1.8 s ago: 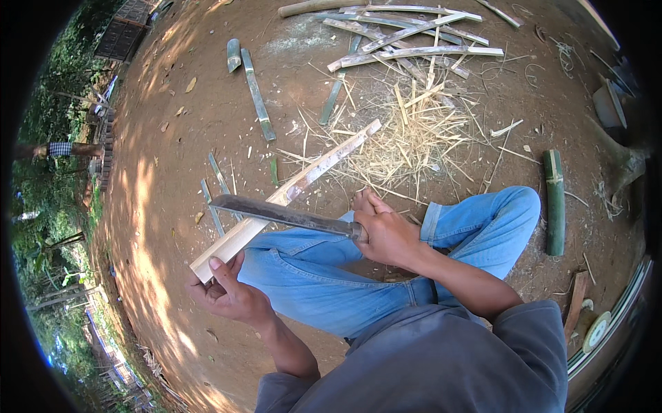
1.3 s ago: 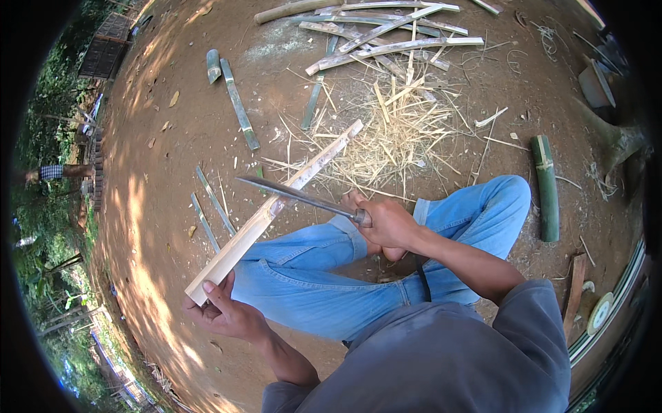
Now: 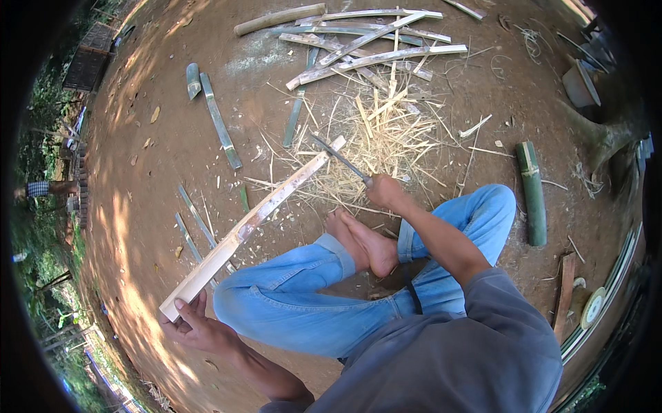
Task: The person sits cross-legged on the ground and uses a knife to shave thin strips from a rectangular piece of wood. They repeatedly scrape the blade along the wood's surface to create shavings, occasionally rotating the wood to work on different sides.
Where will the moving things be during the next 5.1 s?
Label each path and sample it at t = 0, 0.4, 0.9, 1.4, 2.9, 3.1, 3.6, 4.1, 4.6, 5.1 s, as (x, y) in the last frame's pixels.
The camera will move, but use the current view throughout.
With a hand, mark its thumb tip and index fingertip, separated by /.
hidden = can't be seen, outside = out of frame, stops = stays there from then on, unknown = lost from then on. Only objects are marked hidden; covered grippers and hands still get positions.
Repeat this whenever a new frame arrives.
long split bamboo slat: (250, 221) (244, 223) (250, 222) (255, 226) (256, 216) (254, 218) (248, 207) stops
long machete knife: (346, 162) (354, 156) (267, 237) (321, 183) (349, 167) (349, 165) (369, 156) (335, 165) (334, 164) (354, 159)
left hand: (173, 300)/(169, 298) (173, 298)/(170, 296) (180, 304)/(172, 297) (185, 311)/(178, 305) (173, 304)/(163, 292) (172, 306)/(164, 294) (161, 291)/(154, 279) (157, 287)/(157, 281) stops
right hand: (371, 188)/(375, 185) (375, 181)/(381, 180) (331, 241)/(336, 229) (359, 211)/(364, 209) (375, 195)/(377, 191) (374, 197)/(377, 194) (385, 182)/(389, 185) (368, 189)/(372, 189) (365, 194)/(368, 191) (372, 193)/(376, 190)

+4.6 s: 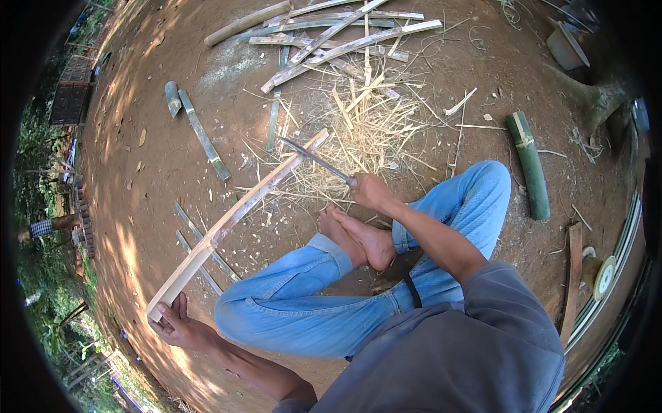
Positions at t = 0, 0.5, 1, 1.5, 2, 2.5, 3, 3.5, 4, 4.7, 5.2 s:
long split bamboo slat: (232, 217) (235, 218) (231, 217) (229, 221) (235, 229) (236, 229) (231, 235) (243, 244) (248, 239) (239, 248) (256, 255)
long machete knife: (320, 161) (339, 153) (347, 149) (319, 167) (282, 210) (322, 165) (260, 222) (271, 232) (299, 203) (348, 158) (282, 246)
left hand: (157, 304)/(159, 301) (161, 305)/(162, 304) (157, 304)/(161, 302) (158, 306)/(159, 301) (172, 316)/(172, 312) (169, 313)/(167, 309) (176, 317)/(167, 309) (190, 325)/(185, 319) (195, 329)/(189, 322) (191, 326)/(186, 318) (216, 332)/(203, 327)
right hand: (355, 187)/(359, 184) (362, 186)/(366, 182) (364, 173)/(369, 172) (351, 199)/(356, 196) (341, 219)/(344, 212) (359, 189)/(362, 184) (329, 243)/(331, 230) (334, 257)/(331, 247) (345, 231)/(346, 221) (370, 192)/(374, 191) (350, 278)/(352, 269)

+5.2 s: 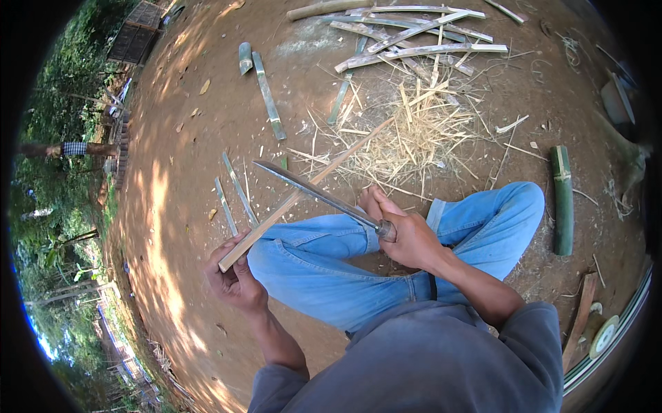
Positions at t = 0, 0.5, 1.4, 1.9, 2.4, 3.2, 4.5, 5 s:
long split bamboo slat: (303, 190) (309, 192) (303, 183) (301, 176) (304, 175) (300, 178) (330, 86) (365, 170)
long machete knife: (325, 197) (341, 199) (367, 160) (330, 182) (332, 175) (359, 151) (431, 169) (431, 169)
left hand: (238, 253)/(227, 245) (242, 263)/(231, 254) (224, 259)/(216, 250) (215, 246)/(209, 241) (218, 252)/(217, 250) (215, 249)/(211, 246) (225, 66)/(216, 44) (350, 247)/(364, 230)
right hand: (379, 244)/(383, 236) (396, 235)/(398, 227) (406, 190)/(411, 188) (378, 223)/(380, 217) (381, 207)/(384, 199) (392, 181)/(398, 180) (354, 195)/(354, 208) (361, 164)/(347, 184)

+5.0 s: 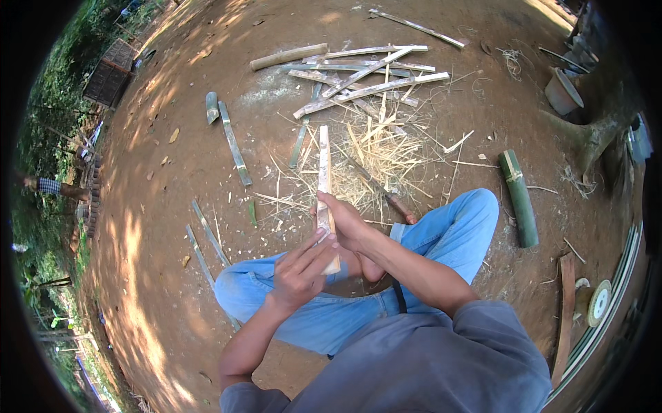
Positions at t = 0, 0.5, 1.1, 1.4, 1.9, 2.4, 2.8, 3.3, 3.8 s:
long split bamboo slat: (325, 196) (248, 168) (239, 170) (248, 196) (258, 215) (265, 220) (264, 216) (261, 216) (259, 211)
long machete knife: (382, 191) (373, 185) (379, 171) (336, 173) (267, 229) (300, 208) (300, 211) (343, 190) (370, 180)
left hand: (319, 263)/(328, 244) (183, 176)/(181, 168) (156, 175)/(159, 167) (188, 216)/(178, 208) (197, 257)/(186, 252) (201, 269)/(190, 264) (189, 264)/(182, 260) (175, 262)/(172, 258) (171, 253)/(166, 248)
right hand: (322, 193)/(311, 212) (393, 212)/(401, 200) (394, 207)/(399, 206) (360, 232)/(364, 225) (326, 267)/(332, 255) (347, 252)/(346, 237) (350, 234)/(356, 229) (366, 216)/(372, 214) (385, 200)/(391, 203)

